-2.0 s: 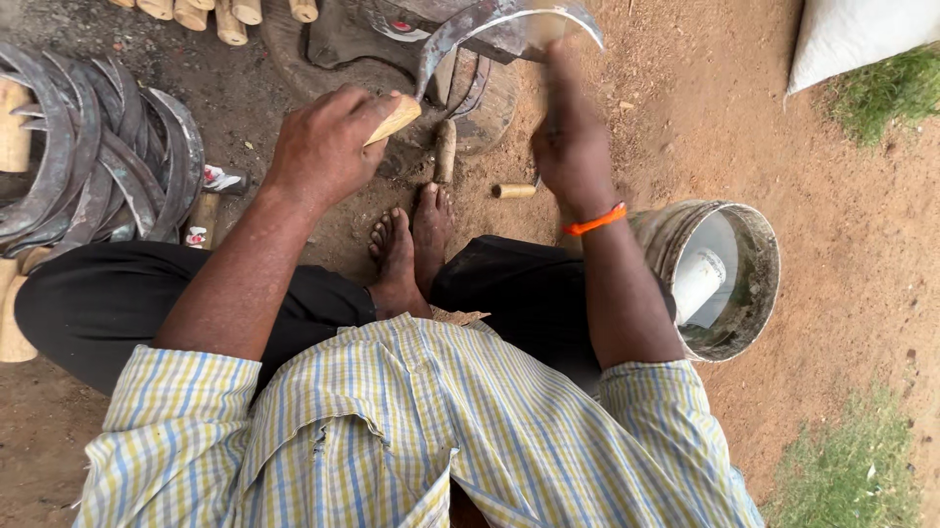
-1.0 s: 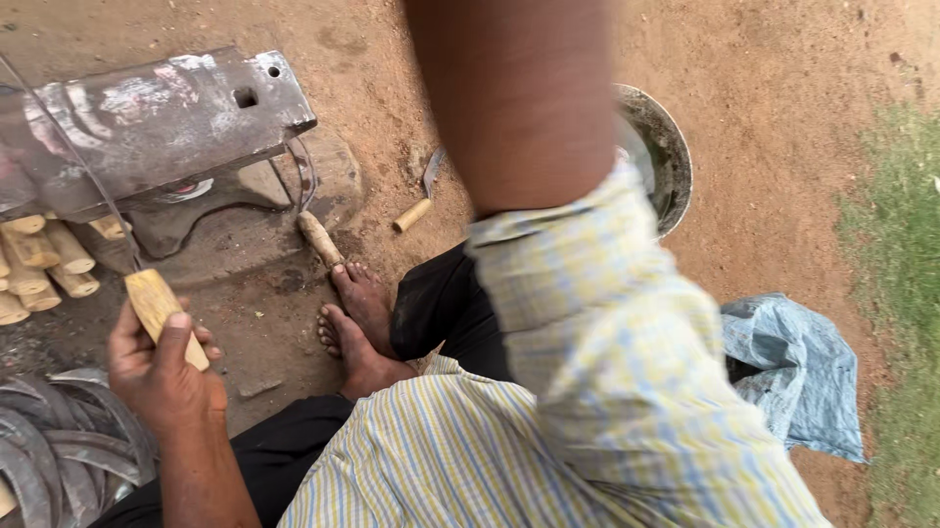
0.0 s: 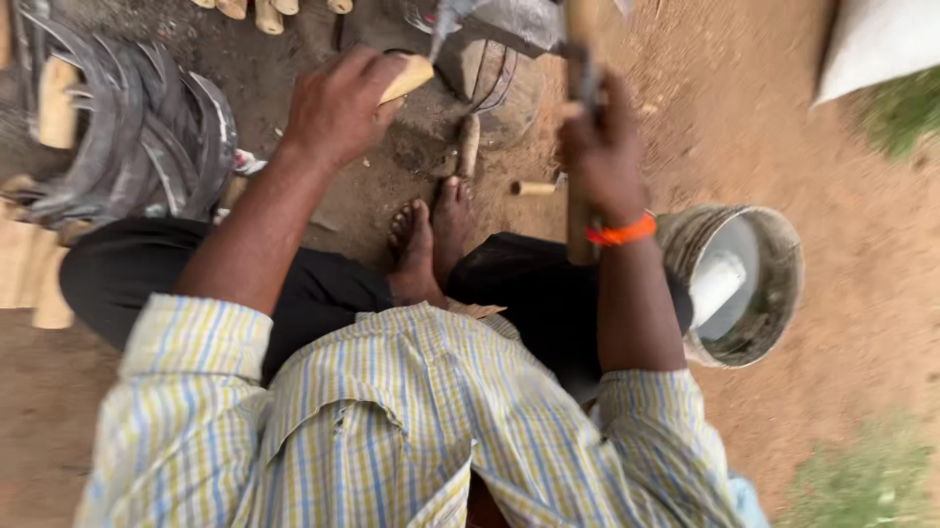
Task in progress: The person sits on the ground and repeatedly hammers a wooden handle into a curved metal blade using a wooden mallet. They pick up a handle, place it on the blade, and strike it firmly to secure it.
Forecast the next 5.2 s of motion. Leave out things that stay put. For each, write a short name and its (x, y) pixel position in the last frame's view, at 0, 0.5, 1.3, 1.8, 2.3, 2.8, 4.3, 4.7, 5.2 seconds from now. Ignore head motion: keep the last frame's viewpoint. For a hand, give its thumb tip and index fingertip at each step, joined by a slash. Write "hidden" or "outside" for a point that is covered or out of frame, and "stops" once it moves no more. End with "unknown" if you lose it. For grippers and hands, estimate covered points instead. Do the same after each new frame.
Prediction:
wooden-handled hammer: (582, 81) (583, 63) (604, 68) (536, 52) (565, 24) (609, 57) (568, 33) (585, 25) (570, 60)
sickle with wooden handle: (442, 29) (472, 16) (486, 6) (473, 20) (438, 15) (434, 32) (374, 45) (355, 50) (336, 54)
left hand: (397, 105)/(400, 62) (410, 82)/(428, 41) (429, 59)/(442, 26) (396, 94)/(412, 48) (372, 109)/(372, 70) (378, 126)/(383, 81) (342, 148)/(337, 106) (328, 165)/(321, 115) (312, 172)/(302, 121)
right hand: (576, 104)/(599, 56) (587, 84)/(599, 52) (587, 106)/(623, 59) (542, 96)/(560, 45) (560, 73)/(583, 34) (588, 94)/(602, 68) (569, 55)/(561, 35) (580, 51)/(579, 29) (573, 91)/(574, 63)

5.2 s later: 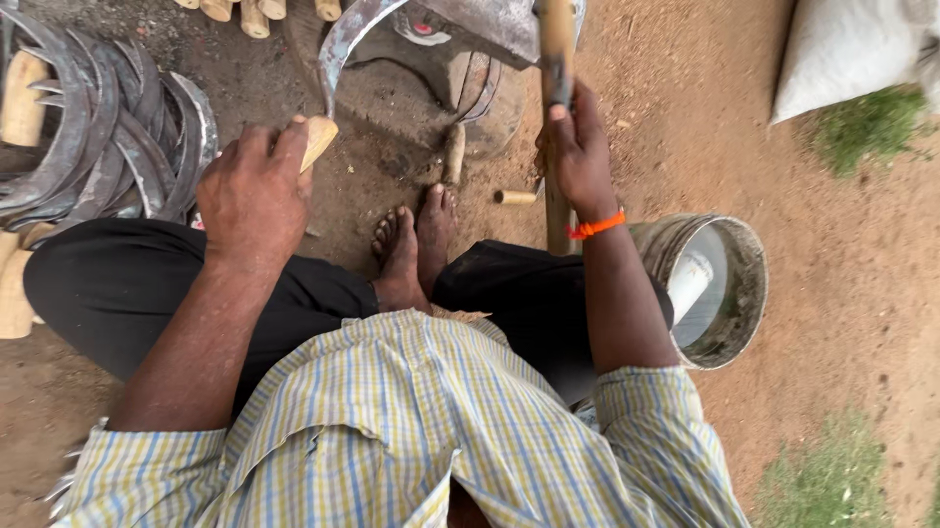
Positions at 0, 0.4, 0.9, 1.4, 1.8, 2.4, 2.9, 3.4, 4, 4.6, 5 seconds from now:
wooden-handled hammer: (557, 76) (556, 93) (561, 38) (589, 39) (585, 47) (655, 39) (617, 52) (586, 68) (606, 52) (590, 49) (561, 66)
sickle with wooden handle: (332, 62) (425, 33) (453, 0) (457, 7) (461, 6) (463, 30) (463, 42) (460, 54) (456, 92) (448, 129) (454, 124)
left hand: (304, 178)/(297, 126) (383, 100)/(383, 80) (425, 68)/(428, 67) (435, 64)/(436, 55) (431, 69)/(430, 59) (422, 93)/(424, 78) (417, 108)/(416, 84) (401, 115)/(403, 97) (384, 145)/(391, 134) (358, 179)/(371, 173) (366, 176)/(378, 167)
right hand: (560, 105)/(560, 79) (558, 123)/(574, 78) (574, 71)/(600, 17) (592, 89)/(622, 29) (582, 84)/(604, 43) (624, 76)/(668, 19) (585, 88)/(634, 32) (577, 90)/(625, 27) (575, 97)/(635, 20) (580, 78)/(650, 5) (553, 112)/(597, 35)

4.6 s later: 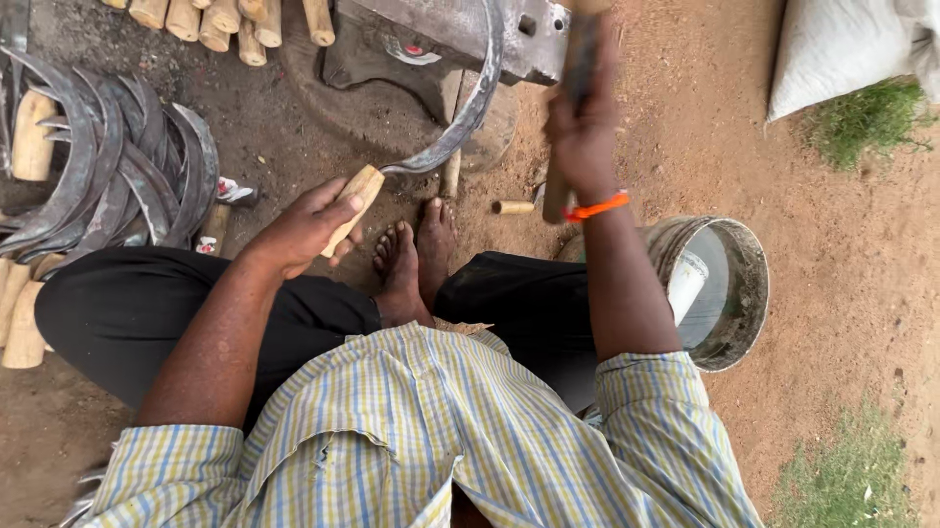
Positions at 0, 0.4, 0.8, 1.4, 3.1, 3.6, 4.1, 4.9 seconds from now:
wooden-handled hammer: (579, 66) (551, 82) (527, 117) (543, 96) (519, 229) stops
sickle with wooden handle: (445, 147) (450, 141) (421, 28) (394, 62) outside hidden hidden hidden
left hand: (359, 198)/(371, 191) (367, 195)/(377, 185) (395, 154)/(377, 94) (357, 158)/(366, 121) outside outside outside outside
right hand: (570, 93)/(634, 23) (545, 126)/(585, 52) (518, 166)/(551, 95) (532, 154)/(572, 73) unknown

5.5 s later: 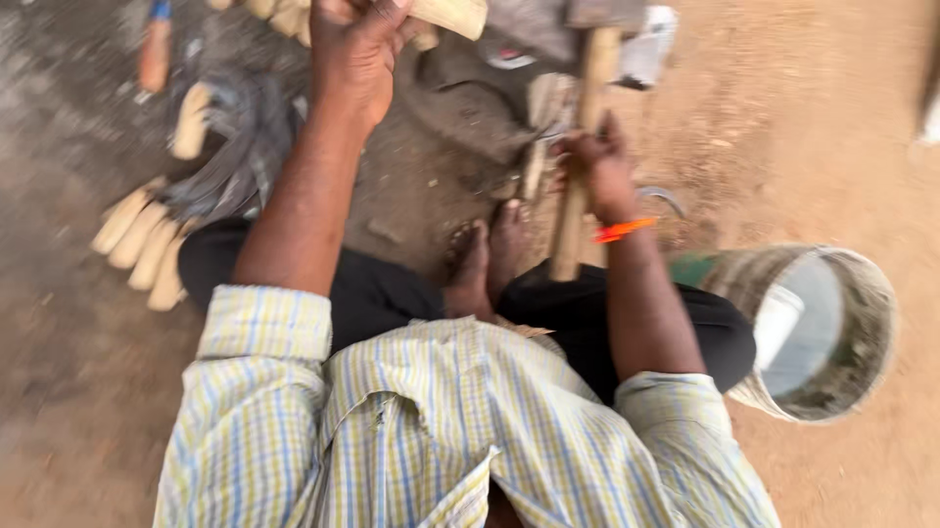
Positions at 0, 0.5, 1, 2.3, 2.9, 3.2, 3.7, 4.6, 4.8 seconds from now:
wooden-handled hammer: (587, 125) (580, 73) (597, 90) (733, 132) (726, 105) (669, 97) (679, 96) (606, 129) (615, 124)
sickle with wooden handle: (419, 7) outside outside hidden (570, 22) (565, 19) (563, 18) outside outside
left hand: (394, 3)/outside outside outside unknown
right hand: (580, 132)/(571, 128) (582, 109)/(620, 21) (586, 137)/(611, 55) (696, 177)/(808, 105) (687, 148)/(778, 52) (655, 130)/(727, 26) (646, 138)/(718, 44) (596, 147)/(643, 79) (599, 140)/(649, 72)

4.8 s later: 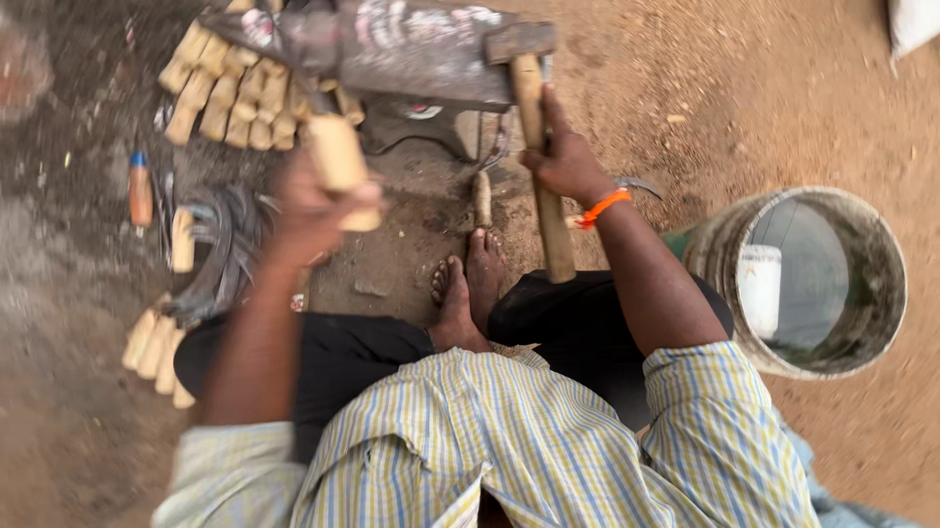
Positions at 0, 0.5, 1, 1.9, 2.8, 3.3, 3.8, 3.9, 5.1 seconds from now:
wooden-handled hammer: (535, 135) (542, 135) (544, 122) (529, 117) (547, 88) (537, 93) (524, 102) (535, 128) (530, 112)
sickle with wooden handle: (305, 85) (398, 120) (397, 114) (448, 109) (455, 83) (456, 78) (455, 77) (455, 74) (420, 134)
left hand: (368, 187)/(351, 150) (424, 209)/(425, 187) (426, 196)/(410, 184) (434, 170)/(448, 168) (446, 142)/(452, 146) (450, 134)/(455, 138) (452, 136)/(454, 136) (454, 147)/(444, 133) (396, 214)/(403, 180)
right hand: (524, 154)/(549, 80) (524, 158)/(550, 97) (533, 156)/(568, 74) (533, 151)/(522, 62) (569, 119)/(564, 50) (556, 130)/(556, 58) (578, 124)/(566, 72) (539, 165)/(548, 97) (555, 139)/(540, 67)

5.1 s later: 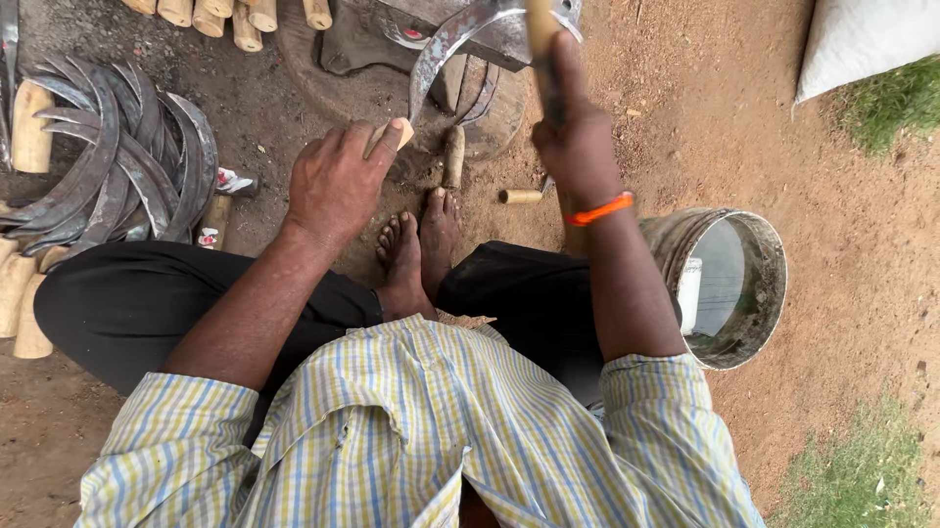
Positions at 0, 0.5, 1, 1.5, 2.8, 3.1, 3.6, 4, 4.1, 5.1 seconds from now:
wooden-handled hammer: (549, 81) (580, 78) (602, 72) (622, 71) (539, 84) (656, 80) (573, 90) (612, 67) (535, 82) (592, 62)
sickle with wooden handle: (425, 70) (433, 62) (445, 54) (451, 50) (469, 32) (476, 22) (480, 12) (467, 27) (464, 28) (410, 54)
left hand: (376, 158)/(394, 121) (372, 147)/(397, 113) (383, 136)/(409, 101) (386, 131)/(414, 96) (407, 94)/(435, 67) (407, 87)/(440, 56) (413, 73)/(445, 49) (397, 94)/(429, 67) (397, 92)/(430, 64) (361, 146)/(374, 109)
right hand: (561, 116)/(582, 37) (573, 110)/(618, 15) (580, 118)/(624, 20) (600, 116)/(645, 38) (562, 106)/(620, 6) (590, 118)/(679, 59) (550, 131)/(601, 62) (567, 110)/(628, 37) (543, 121)/(570, 23) (577, 108)/(617, 5)

